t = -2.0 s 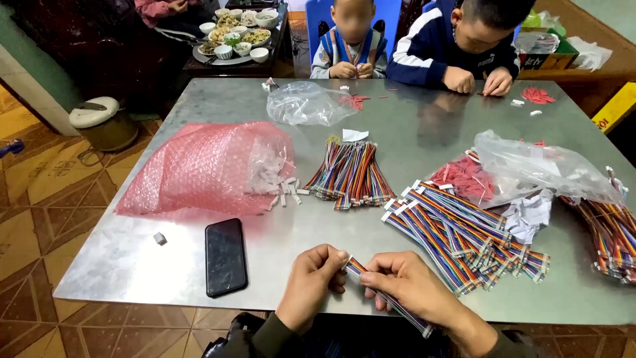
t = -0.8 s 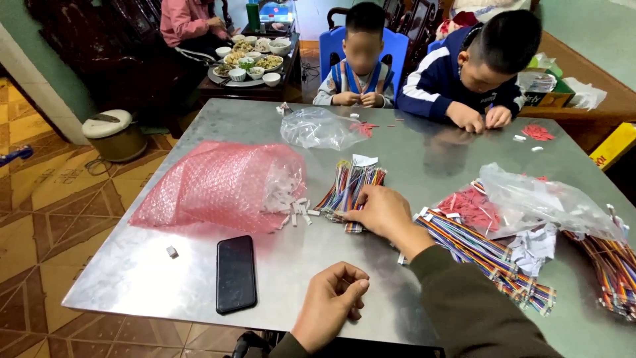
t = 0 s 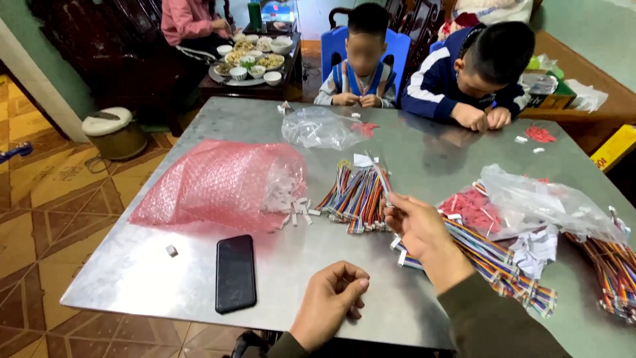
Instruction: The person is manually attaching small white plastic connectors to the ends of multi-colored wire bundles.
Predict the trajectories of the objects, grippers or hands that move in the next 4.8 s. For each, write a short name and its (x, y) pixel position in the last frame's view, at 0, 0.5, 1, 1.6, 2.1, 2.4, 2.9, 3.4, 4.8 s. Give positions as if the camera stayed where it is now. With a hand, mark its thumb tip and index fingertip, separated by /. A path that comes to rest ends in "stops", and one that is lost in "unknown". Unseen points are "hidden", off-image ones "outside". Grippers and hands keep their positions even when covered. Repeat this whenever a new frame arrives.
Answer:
rainbow ribbon cable: (386, 191) (378, 259) (382, 268) (383, 271) (391, 281) (398, 282) (415, 302) (395, 335) (402, 321)
left hand: (367, 281)/(364, 284) (373, 294)/(368, 299) (373, 302)/(367, 309) (376, 301)/(368, 311) (381, 316)/(368, 321) (387, 323)/(372, 325) (399, 350)/(387, 351) (378, 297)/(378, 294) (329, 237)/(305, 201)
right hand: (388, 196)/(388, 196) (375, 291)/(380, 296) (373, 300)/(378, 307) (370, 301)/(369, 294) (375, 292)/(378, 300) (383, 285)/(386, 293) (409, 266)/(416, 270) (369, 301)/(390, 314) (370, 293)/(373, 300)

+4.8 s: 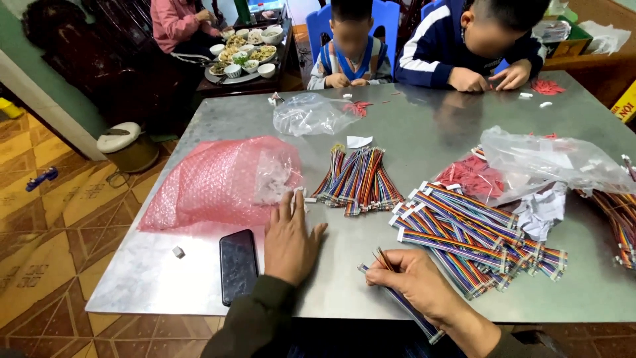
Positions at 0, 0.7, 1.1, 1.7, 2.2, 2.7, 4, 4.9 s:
rainbow ribbon cable: (400, 298) (408, 298) (407, 298) (391, 277) (391, 278) (408, 299) (387, 277) (377, 275)
left hand: (324, 223)/(297, 191) (341, 258)/(316, 251) (325, 255)/(319, 258) (357, 260)/(363, 254) (360, 263)/(366, 257) (362, 275)/(370, 262) (362, 271)/(366, 261) (360, 270)/(364, 260)
right hand: (367, 274)/(370, 280) (374, 270)/(376, 275) (373, 272)/(376, 277) (371, 272)/(382, 285) (369, 273)/(384, 286) (376, 280)/(379, 291) (372, 280)/(376, 291) (367, 274)/(370, 289)

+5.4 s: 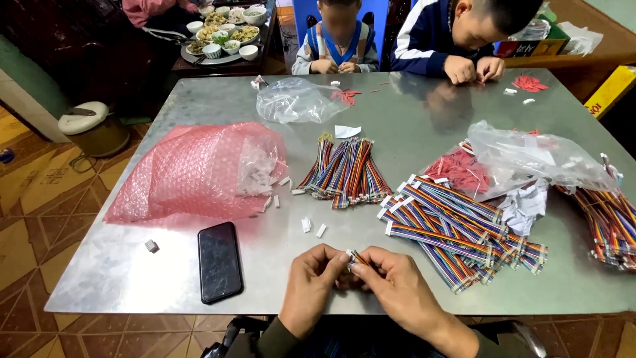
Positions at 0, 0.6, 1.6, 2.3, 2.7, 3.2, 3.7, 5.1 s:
rainbow ribbon cable: (362, 265) (382, 284) (359, 239) (359, 238) (375, 249) (391, 291) (380, 318) (391, 293)
white plastic connector: (351, 255) (354, 245) (356, 179) (357, 178) (380, 192) (362, 235) hidden (347, 260)
left hand: (349, 255)/(347, 267) (344, 255)/(352, 251) (364, 273)/(349, 282) (364, 272)/(353, 281) (374, 290)/(364, 296) (375, 278)/(348, 260) (357, 268)/(351, 277) (343, 258)/(349, 249)
right hand: (352, 266)/(357, 282) (354, 252)/(353, 262) (357, 265)/(368, 273) (356, 265)/(358, 271) (376, 244)/(381, 249) (378, 253)/(387, 260) (357, 287)/(367, 294) (366, 261)/(364, 264)

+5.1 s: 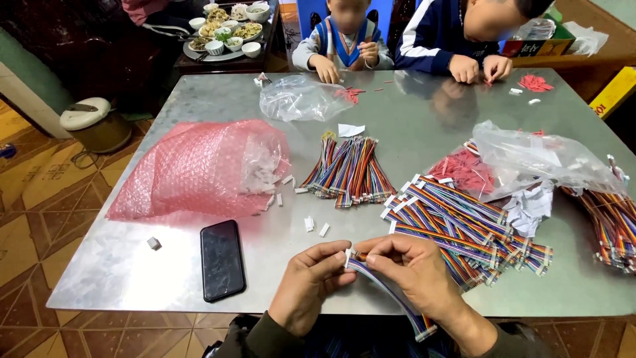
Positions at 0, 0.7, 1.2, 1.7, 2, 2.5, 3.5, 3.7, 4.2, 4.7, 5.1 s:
rainbow ribbon cable: (393, 291) (395, 301) (397, 302) (398, 306) (398, 305) (383, 281) (390, 289) (388, 290) (448, 209) hidden hidden
rainbow ribbon cable: hidden hidden hidden hidden hidden hidden hidden hidden hidden (352, 168) (375, 199)
white plastic connector: (349, 258) (349, 259) (351, 261) (354, 258) (354, 258) (354, 259) (346, 260) (344, 259) (413, 179) hidden hidden
left hand: (345, 256)/(350, 247) (346, 256)/(351, 249) (349, 258)/(354, 251) (353, 262)/(355, 252) (353, 262)/(353, 252) (352, 261)/(354, 253) (345, 253)/(340, 240) (343, 252)/(333, 241) (341, 245)/(338, 236) (345, 248)/(343, 245) (344, 248)/(343, 246)
right hand: (368, 259)/(366, 262) (365, 262)/(364, 267) (365, 260)/(366, 268) (368, 259)/(369, 270) (365, 263)/(364, 271) (363, 259)/(364, 271) (357, 266)/(361, 274) (359, 273)/(368, 288) (415, 184)/(422, 184) (339, 199)/(352, 174) (368, 192)/(361, 191)

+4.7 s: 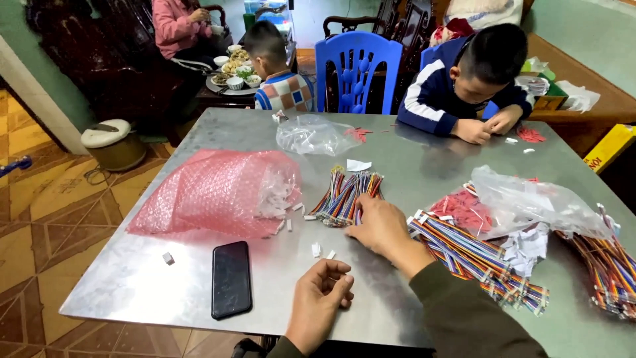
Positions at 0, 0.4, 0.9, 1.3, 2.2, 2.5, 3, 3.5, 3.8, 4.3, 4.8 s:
rainbow ribbon cable: (360, 202) (380, 232) (364, 256) (388, 278) (364, 269) (374, 272) (377, 274) (388, 283) (395, 289) (381, 335) (380, 339)
left hand: (350, 277)/(348, 274) (349, 277)/(349, 275) (368, 298)/(365, 290) (390, 329)/(364, 298) (357, 289)/(354, 299) (363, 297)/(360, 306) (366, 300)/(359, 308) (377, 314)/(369, 321) (379, 329)/(374, 333) (360, 290)/(356, 293) (361, 292)/(353, 296)
right hand: (346, 230)/(359, 207) (374, 225)/(367, 224) (364, 283)/(371, 286) (371, 278)/(375, 278) (361, 286)/(364, 292) (356, 290)/(357, 292) (360, 289)/(362, 290) (378, 273)/(386, 277) (393, 261)/(400, 265) (356, 305)/(372, 313) (357, 308)/(377, 314)

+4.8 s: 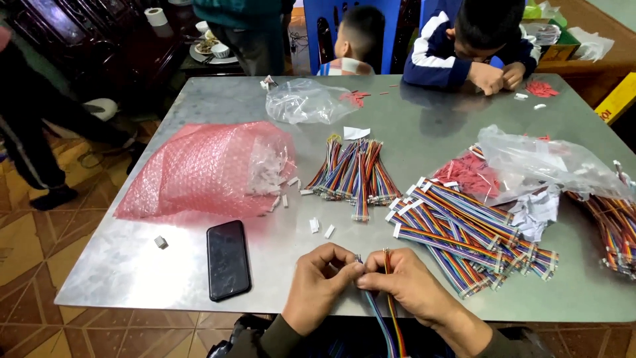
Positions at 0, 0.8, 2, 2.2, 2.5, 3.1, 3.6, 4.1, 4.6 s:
rainbow ribbon cable: (384, 310) (390, 296) (397, 285) (397, 285) (394, 279) (389, 273) (398, 285) (403, 295) (383, 275)
white plastic connector: (329, 231) (329, 231) (353, 256) (350, 254) (349, 250) (355, 254) (359, 259) stops
left hand: (362, 265)/(354, 269) (356, 256)/(352, 264) (357, 260)/(354, 258) (357, 258)/(356, 253) (346, 250)/(356, 236) (351, 254)/(361, 241) (355, 262)/(363, 245) (355, 265)/(364, 249) (354, 266)/(363, 250)
right hand: (358, 280)/(379, 286) (357, 266)/(372, 279) (368, 257)/(370, 269) (365, 258)/(366, 268) (365, 264)/(366, 271) (363, 264)/(366, 274) (368, 268)/(383, 280) (364, 268)/(372, 282) (363, 272)/(367, 282)

